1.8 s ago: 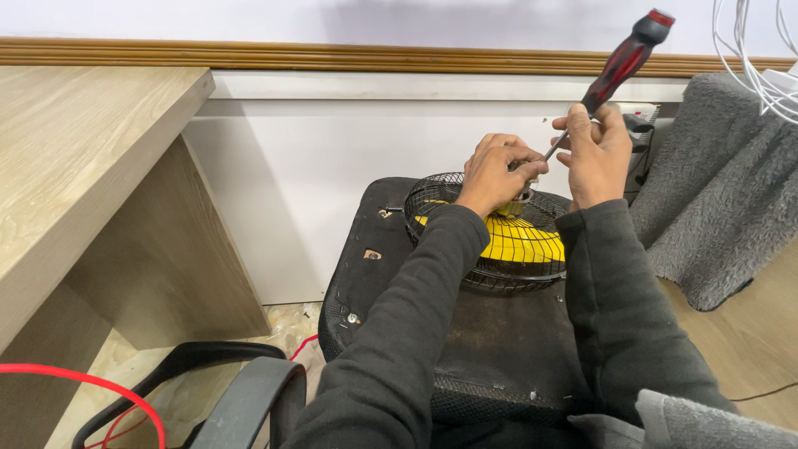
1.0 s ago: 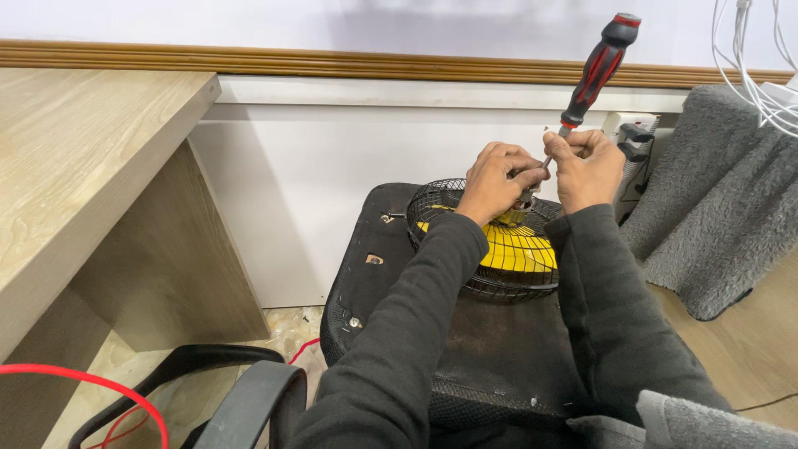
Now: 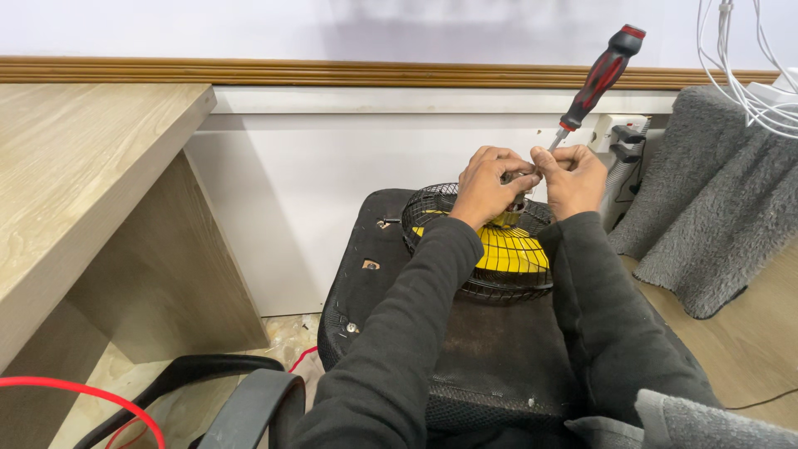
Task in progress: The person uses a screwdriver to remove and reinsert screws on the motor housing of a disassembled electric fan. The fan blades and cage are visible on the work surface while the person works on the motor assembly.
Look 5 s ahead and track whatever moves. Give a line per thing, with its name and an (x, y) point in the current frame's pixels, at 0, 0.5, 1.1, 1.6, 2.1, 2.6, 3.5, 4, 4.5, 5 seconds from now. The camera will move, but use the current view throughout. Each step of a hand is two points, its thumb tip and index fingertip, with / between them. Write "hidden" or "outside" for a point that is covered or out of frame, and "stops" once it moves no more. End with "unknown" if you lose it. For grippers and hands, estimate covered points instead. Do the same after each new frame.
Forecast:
red and black screwdriver: (581, 107) (574, 104) (572, 105) (575, 109) (617, 127) (586, 109) (603, 122) (594, 130) (585, 151) (573, 155)
left hand: (538, 183)/(529, 175) (533, 177)/(529, 174) (531, 178)/(529, 172) (518, 164)/(527, 163) (521, 166)/(528, 165) (539, 186)/(527, 171) (537, 183)/(529, 174) (505, 148)/(510, 145) (500, 146)/(492, 148) (523, 165)/(489, 151)
right hand: (538, 151)/(551, 158) (541, 154)/(536, 149) (540, 152)/(532, 147) (539, 150)/(540, 157) (563, 154)/(559, 156) (544, 153)/(547, 159) (550, 154)/(542, 155) (580, 163)/(570, 176) (576, 178)/(565, 191) (570, 179)/(559, 192)

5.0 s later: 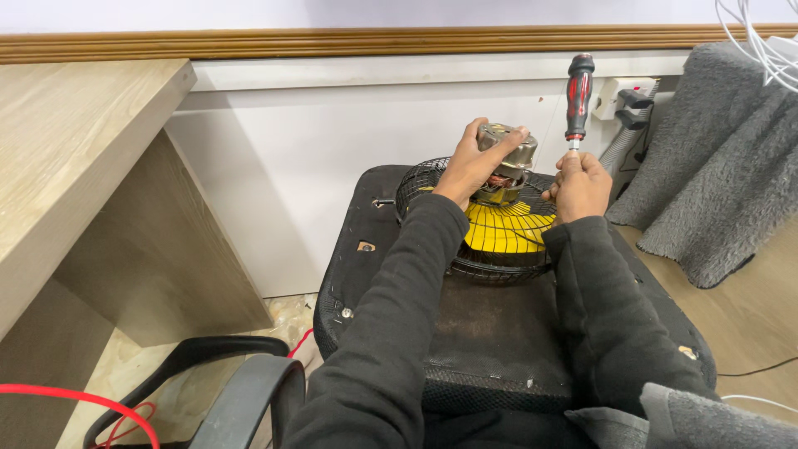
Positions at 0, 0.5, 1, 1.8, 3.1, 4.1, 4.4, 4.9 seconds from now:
red and black screwdriver: (576, 125) (573, 123) (563, 124) (544, 126) (546, 132) (616, 120) (611, 128) (599, 182)
left hand: (521, 137)/(486, 123) (532, 149)/(497, 131) (526, 146)/(497, 130) (469, 130)/(474, 119) (424, 173)/(406, 165) (520, 143)/(503, 130) stops
right hand: (572, 151)/(561, 165) (570, 151)/(558, 165) (564, 151)/(551, 163) (552, 153)/(541, 164) (558, 154)/(550, 167) (557, 145)/(553, 145) (548, 152)/(545, 150) (539, 159)/(548, 181)

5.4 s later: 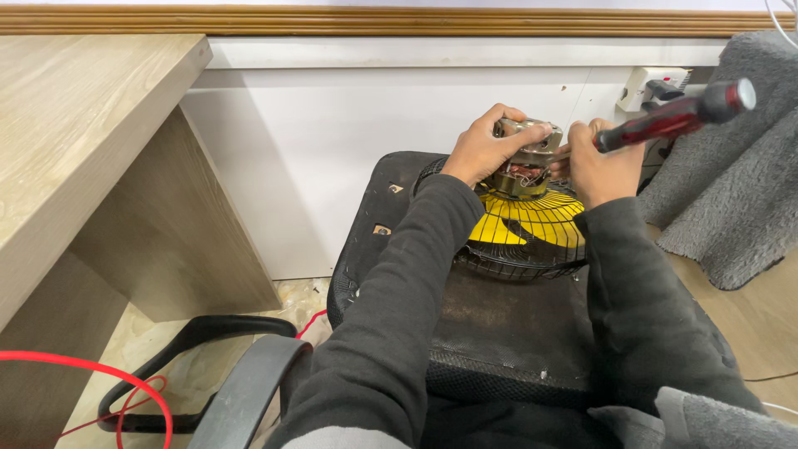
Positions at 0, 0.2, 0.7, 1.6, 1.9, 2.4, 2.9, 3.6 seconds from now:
red and black screwdriver: (636, 131) (612, 98) (652, 170) (627, 161) (627, 147) (631, 132) (630, 125) (649, 182)
right hand: (578, 123)/(581, 148) (564, 121)/(562, 139) (595, 140)/(596, 164) (568, 139)/(577, 169) (569, 134)/(578, 157) (572, 132)/(580, 154) (572, 129)/(579, 146) (589, 143)/(591, 167)

